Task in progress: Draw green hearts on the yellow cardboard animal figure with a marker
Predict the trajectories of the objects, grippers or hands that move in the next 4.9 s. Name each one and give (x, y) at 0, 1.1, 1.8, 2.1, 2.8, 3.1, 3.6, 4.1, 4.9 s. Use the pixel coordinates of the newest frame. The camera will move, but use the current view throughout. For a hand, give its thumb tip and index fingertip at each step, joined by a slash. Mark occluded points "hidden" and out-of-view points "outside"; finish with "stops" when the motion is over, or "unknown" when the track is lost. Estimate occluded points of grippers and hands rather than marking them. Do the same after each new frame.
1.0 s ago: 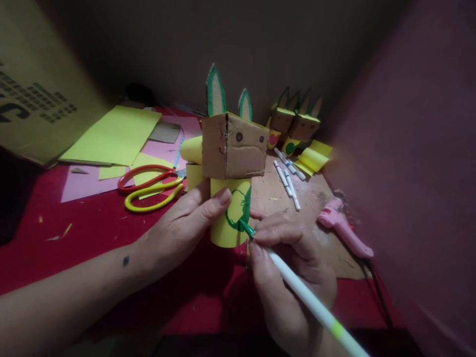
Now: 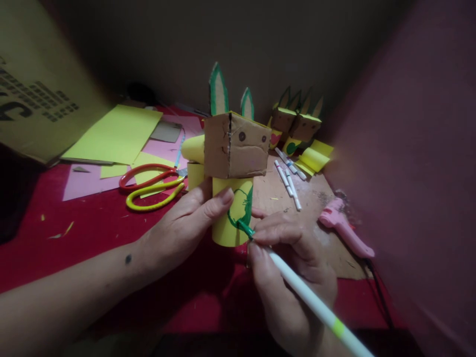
right hand: (253, 238)/(254, 251) (252, 240)/(252, 257) (253, 241)/(253, 254) (256, 237)/(255, 248) (253, 237)/(254, 249) (254, 237)/(254, 250) (257, 234)/(259, 243) stops

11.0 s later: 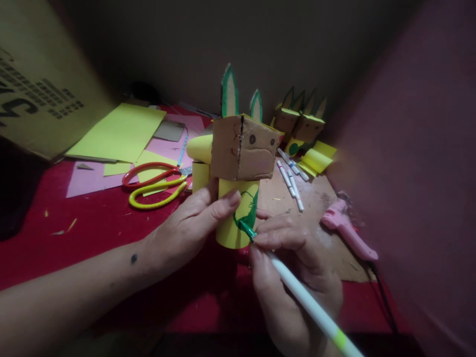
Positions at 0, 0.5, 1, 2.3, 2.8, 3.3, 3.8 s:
left hand: (242, 192)/(256, 188) (245, 191)/(255, 187) (244, 191)/(264, 194) (244, 184)/(260, 186) (244, 185)/(260, 184) (241, 187)/(256, 176) (242, 187)/(256, 178)

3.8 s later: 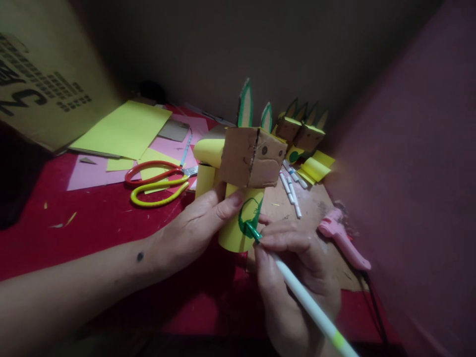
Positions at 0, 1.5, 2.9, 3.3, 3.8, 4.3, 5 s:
white marker with green tip: (301, 296) (306, 290) (308, 289) (308, 289) (306, 294) (312, 293) (314, 297)
left hand: (246, 190)/(258, 182) (246, 191)/(256, 178) (244, 194)/(255, 189) (243, 192)/(253, 193) (237, 196)/(250, 189) (247, 196)/(254, 190) (245, 197)/(254, 192)
right hand: (261, 241)/(263, 253) (266, 235)/(269, 245) (268, 237)/(271, 241) (267, 236)/(269, 241) (263, 239)/(265, 243) (268, 237)/(272, 242) (265, 241)/(270, 244)

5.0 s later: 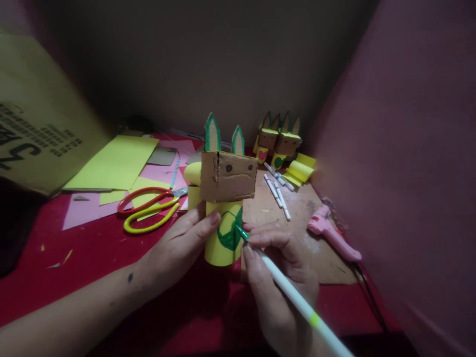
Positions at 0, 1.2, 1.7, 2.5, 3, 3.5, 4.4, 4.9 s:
yellow cardboard animal figure with green ears: (224, 196) hidden (201, 172) (202, 175) (201, 173) (203, 175) stops
white marker with green tip: (290, 292) (272, 237) (268, 235) (265, 243) stops
right hand: (247, 247)/(247, 249) (230, 211)/(225, 208) (226, 209)/(220, 205) (229, 215)/(218, 215) (232, 216)/(223, 214) (231, 218)/(220, 211) stops

